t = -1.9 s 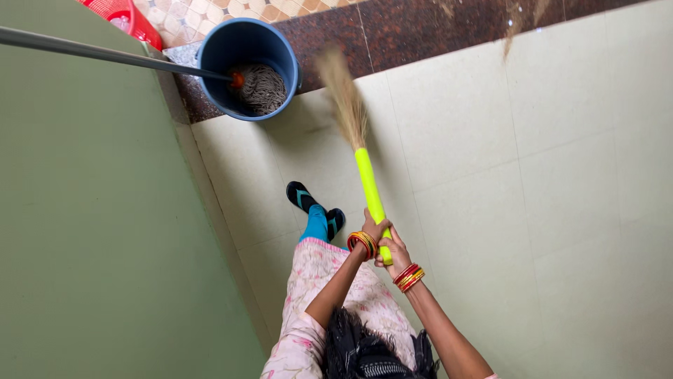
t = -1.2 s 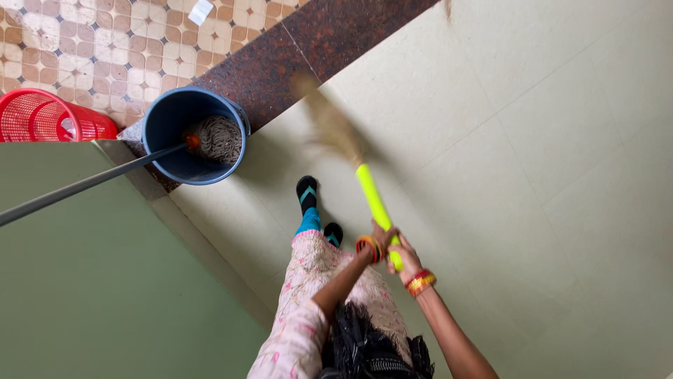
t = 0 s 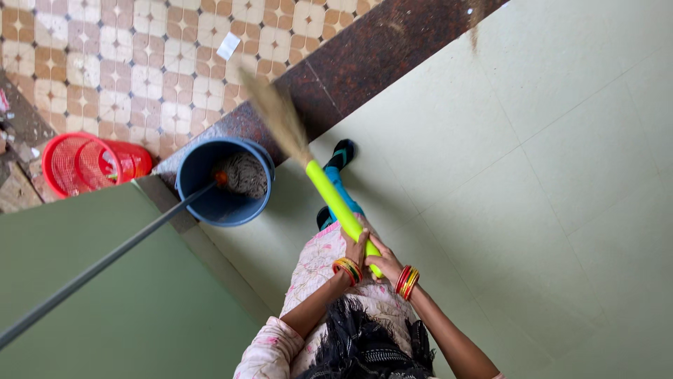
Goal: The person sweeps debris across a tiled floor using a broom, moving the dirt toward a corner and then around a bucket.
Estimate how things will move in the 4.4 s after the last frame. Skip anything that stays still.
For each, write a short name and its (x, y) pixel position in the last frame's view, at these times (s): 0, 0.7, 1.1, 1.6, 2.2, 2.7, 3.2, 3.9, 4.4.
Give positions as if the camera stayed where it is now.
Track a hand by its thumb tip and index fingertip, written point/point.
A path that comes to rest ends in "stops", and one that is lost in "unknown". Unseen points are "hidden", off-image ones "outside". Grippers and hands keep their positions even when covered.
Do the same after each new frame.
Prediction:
grass broom with neon green handle: (314, 172) (398, 81) (421, 170) (313, 35) (382, 120) outside (441, 113) outside (504, 58)
left hand: (366, 226)/(347, 214) (391, 184)/(368, 157) (369, 220)/(358, 192) (282, 110)/(270, 91) (323, 157)/(322, 123) (319, 69)/(308, 56) (396, 144)/(398, 128) (411, 68)/(401, 53) (459, 89)/(447, 81)
right hand: (366, 259)/(370, 228) (420, 182)/(410, 177) (377, 186)/(382, 189) (276, 71)/(289, 68) (337, 120)/(349, 134) (303, 44)/(332, 30) (397, 110)/(404, 118) (406, 28)/(428, 24) (466, 62)/(461, 75)

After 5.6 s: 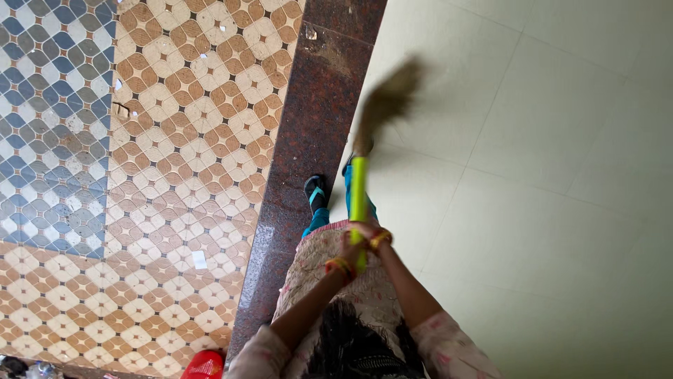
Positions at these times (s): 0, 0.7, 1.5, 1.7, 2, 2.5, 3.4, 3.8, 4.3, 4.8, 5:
grass broom with neon green handle: (360, 165) (447, 107) (327, 28) (441, 28) (474, 61) outside outside outside outside outside outside
left hand: (368, 238)/(356, 228) (434, 210)/(417, 185) (382, 140)/(357, 130) (436, 159)/(410, 134) (467, 128)/(455, 112) (404, 57)/(377, 61) outside outside outside outside outside
right hand: (343, 221)/(345, 218) (418, 178)/(432, 157) (355, 125)/(353, 86) (422, 125)/(432, 102) (446, 93)/(445, 99) (379, 40)/(375, 10) outside outside outside outside outside

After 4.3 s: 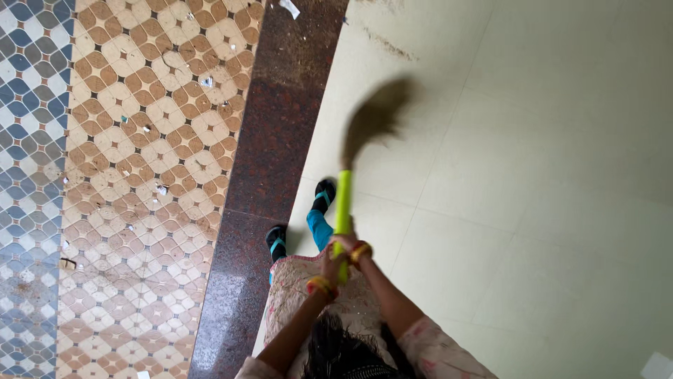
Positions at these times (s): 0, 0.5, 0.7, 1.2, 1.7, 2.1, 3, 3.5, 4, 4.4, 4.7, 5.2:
grass broom with neon green handle: (345, 178) (298, 107) (398, 108) (314, 89) (341, 13) (394, 47) (365, 51) (287, 19) outside outside outside outside
left hand: (347, 253)/(335, 242) (349, 216)/(326, 203) (392, 220)/(371, 192) (350, 161)/(336, 159) (380, 142)/(359, 128) (408, 114)/(390, 109) (389, 145)/(358, 134) (372, 115)/(331, 114) (454, 72)/(426, 53) (382, 11)/(347, 16) (431, 5)/outside outside
right hand: (332, 233)/(345, 212) (323, 200)/(330, 159) (373, 189)/(388, 162) (324, 159)/(326, 133) (352, 122)/(362, 86) (380, 98)/(389, 85) (363, 124)/(371, 99) (332, 90)/(325, 62) (427, 41)/(436, 35) outside outside outside

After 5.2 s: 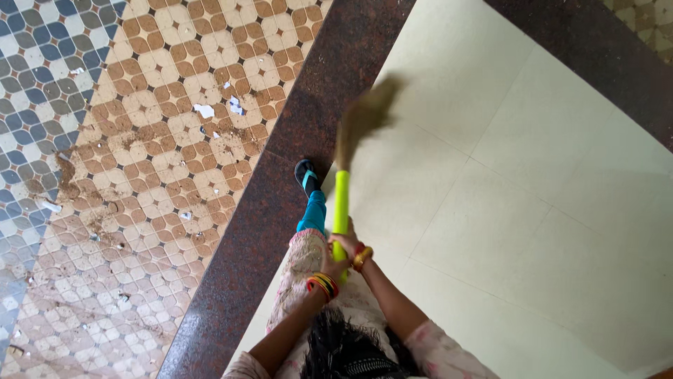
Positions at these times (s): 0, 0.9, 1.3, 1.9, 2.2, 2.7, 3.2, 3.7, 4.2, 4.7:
grass broom with neon green handle: (343, 178) (406, 114) (314, 14) outside outside outside outside outside outside outside
left hand: (355, 250)/(336, 233) (403, 180)/(389, 161) (383, 104)/(356, 102) (429, 44)/(401, 44) outside outside outside outside outside outside
right hand: (329, 234)/(340, 216) (382, 149)/(389, 145) (353, 86)/(346, 67) (394, 26)/(397, 20) outside outside outside outside outside outside

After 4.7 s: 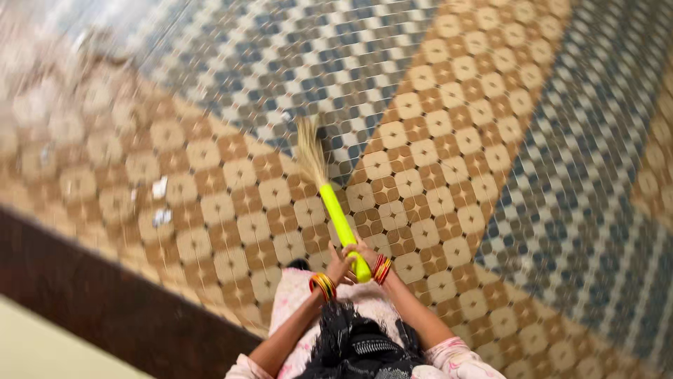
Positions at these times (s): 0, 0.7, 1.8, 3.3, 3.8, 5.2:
grass broom with neon green handle: (327, 194) (315, 314) (259, 229) (161, 248) (134, 168) (74, 148)
left hand: (350, 256)/(331, 245) (366, 279)/(363, 290) (315, 229)/(304, 239) (212, 228)/(215, 245) (212, 184)/(197, 198) (125, 153)/(133, 166)
right hand: (344, 245)/(348, 228) (380, 301)/(372, 297) (316, 251)/(309, 240) (224, 244)/(216, 235) (194, 210)/(194, 186) (115, 173)/(123, 162)

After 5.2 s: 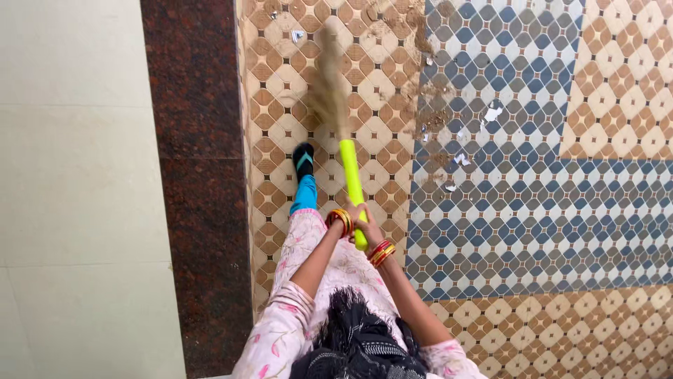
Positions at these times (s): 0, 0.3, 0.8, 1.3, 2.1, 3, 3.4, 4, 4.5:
grass broom with neon green handle: (347, 147) (364, 107) (331, 86) (292, 123) (280, 51) outside outside outside outside
left hand: (368, 202)/(355, 200) (373, 192)/(358, 176) (347, 158)/(329, 152) (339, 174)/(314, 173) (331, 107)/(300, 106) (343, 44)/(320, 49) (386, 12)/(374, 9) outside outside
right hand: (352, 223)/(359, 204) (355, 214)/(374, 187) (331, 175)/(343, 156) (334, 201)/(340, 179) (322, 128)/(323, 107) (335, 58)/(341, 46) (365, 6)/outside outside outside

